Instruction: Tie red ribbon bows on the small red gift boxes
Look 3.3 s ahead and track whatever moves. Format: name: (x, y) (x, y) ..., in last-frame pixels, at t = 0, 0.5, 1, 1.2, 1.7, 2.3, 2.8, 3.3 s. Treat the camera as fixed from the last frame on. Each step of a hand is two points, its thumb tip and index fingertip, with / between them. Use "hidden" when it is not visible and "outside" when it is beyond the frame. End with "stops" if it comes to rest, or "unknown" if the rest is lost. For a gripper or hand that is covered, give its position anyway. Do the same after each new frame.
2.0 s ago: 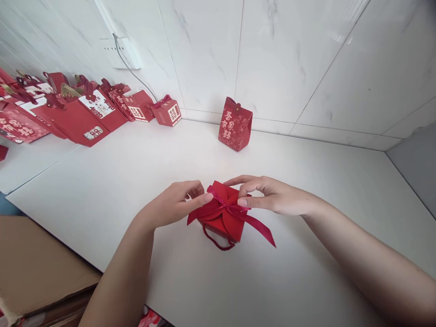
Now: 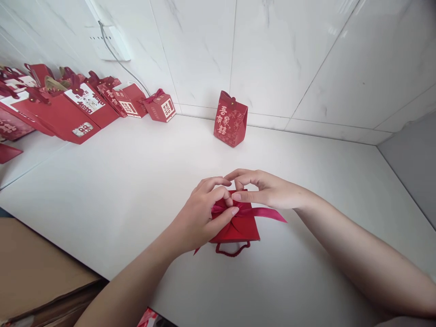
left hand: (233, 209)/(231, 212) (233, 210)/(229, 211) (204, 193)/(196, 201) (212, 222)/(200, 230) (215, 228)/(201, 241) (209, 191)/(203, 197) (231, 206)/(233, 206) (222, 210)/(227, 202)
right hand: (233, 198)/(245, 204) (234, 194)/(250, 198) (240, 194)/(251, 203) (239, 198)/(250, 205) (240, 197)/(255, 202) (240, 187)/(243, 203) (239, 193)/(252, 199) (241, 193)/(244, 199)

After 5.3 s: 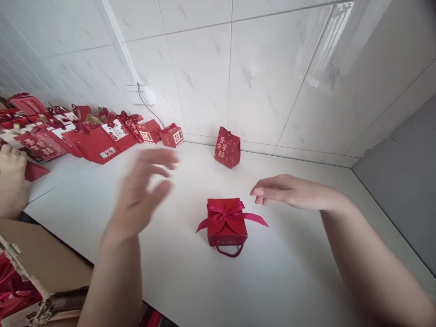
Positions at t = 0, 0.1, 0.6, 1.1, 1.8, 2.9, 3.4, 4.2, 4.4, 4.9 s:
small red gift box with ribbon bow and cord handle: (226, 222) (226, 222) (229, 221) (225, 212) (226, 213) (223, 203) (219, 199) (212, 212) (213, 212) (226, 218)
left hand: (174, 182)/(179, 169) (205, 192)/(210, 187) (218, 210)/(218, 208) (214, 196)/(215, 206) (216, 201)/(212, 212) (211, 187)/(221, 191) (218, 195)/(224, 189) (199, 186)/(201, 199) (208, 198)/(206, 205) (218, 198)/(216, 216)
right hand: (258, 195)/(257, 202) (254, 215)/(262, 224) (249, 218)/(252, 226) (247, 205)/(249, 212) (248, 215)/(256, 221) (233, 203)/(228, 204) (231, 198)/(229, 199) (231, 188)/(228, 196) (232, 197)/(237, 201) (237, 198)/(234, 200)

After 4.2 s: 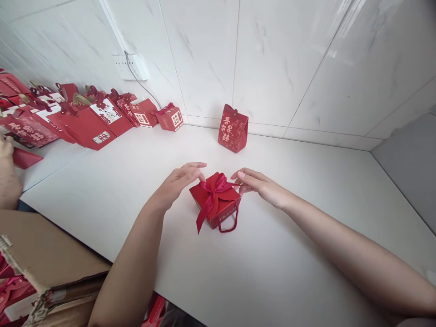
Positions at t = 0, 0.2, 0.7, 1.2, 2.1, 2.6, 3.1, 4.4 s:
small red gift box with ribbon bow and cord handle: (216, 200) (217, 200) (232, 207) (233, 207) (234, 204) (235, 206) (233, 206) (230, 208)
left hand: (201, 171)/(203, 186) (211, 185)/(210, 192) (224, 185)/(221, 204) (223, 198)/(219, 203) (226, 191)/(225, 192) (218, 187)/(219, 196) (218, 185)/(229, 186) (225, 191)/(227, 195)
right hand: (238, 174)/(234, 182) (239, 183)/(244, 188) (246, 185)/(242, 187) (237, 204)/(237, 200) (238, 201)/(237, 196) (240, 202)/(236, 194) (255, 195)/(267, 206) (238, 209)/(236, 210)

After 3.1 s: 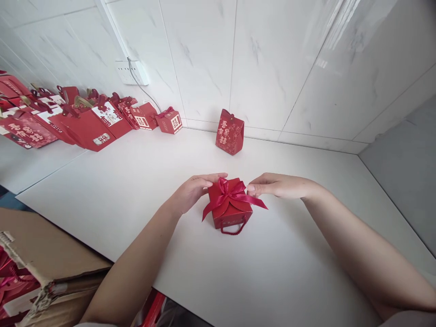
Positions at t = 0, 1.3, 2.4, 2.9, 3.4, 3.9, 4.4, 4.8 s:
small red gift box with ribbon bow and cord handle: (230, 203) (227, 204) (226, 207) (218, 202) (222, 205) (232, 199) stops
left hand: (216, 183)/(225, 185) (222, 189)/(223, 193) (221, 194)/(212, 206) (212, 173)/(219, 179) (215, 178)/(216, 199) (223, 195)/(225, 190) (226, 191)/(228, 194) (218, 192)/(219, 196)
right hand: (249, 193)/(261, 204) (234, 206)/(232, 207) (246, 189)/(248, 197) (241, 212)/(253, 216) (244, 205)/(237, 177) (253, 217)/(230, 173) stops

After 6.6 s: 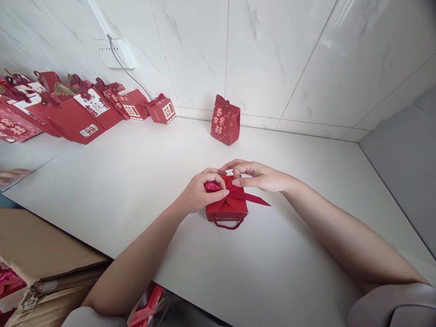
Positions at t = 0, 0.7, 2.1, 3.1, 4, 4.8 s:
left hand: (229, 192)/(226, 193) (210, 175)/(211, 180) (214, 189)/(197, 194) (220, 207)/(201, 200) (220, 206)/(196, 199) (212, 188)/(204, 198)
right hand: (234, 184)/(245, 185) (246, 169)/(250, 182) (248, 207)/(253, 216) (246, 208)/(257, 212) (231, 190)/(238, 196) (237, 188)/(243, 195)

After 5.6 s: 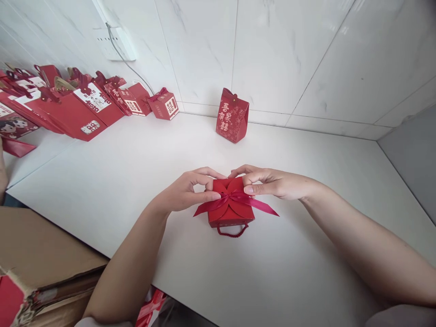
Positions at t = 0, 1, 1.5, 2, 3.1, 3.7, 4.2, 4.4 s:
small red gift box with ribbon bow and cord handle: (230, 203) (235, 204) (226, 182) (233, 190) (232, 191) stops
left hand: (220, 196)/(206, 202) (219, 193)/(210, 198) (212, 167)/(217, 169) (212, 171)/(213, 176) (222, 183)/(231, 177) (230, 184)/(228, 187) (219, 179)/(215, 182) (215, 179)/(211, 182)
right hand: (246, 190)/(259, 198) (252, 163)/(256, 188) (243, 165)/(239, 167) (245, 168)/(247, 181) (235, 182)/(234, 180) (237, 180)/(237, 183) (237, 180)/(237, 184) (243, 172)/(243, 169)

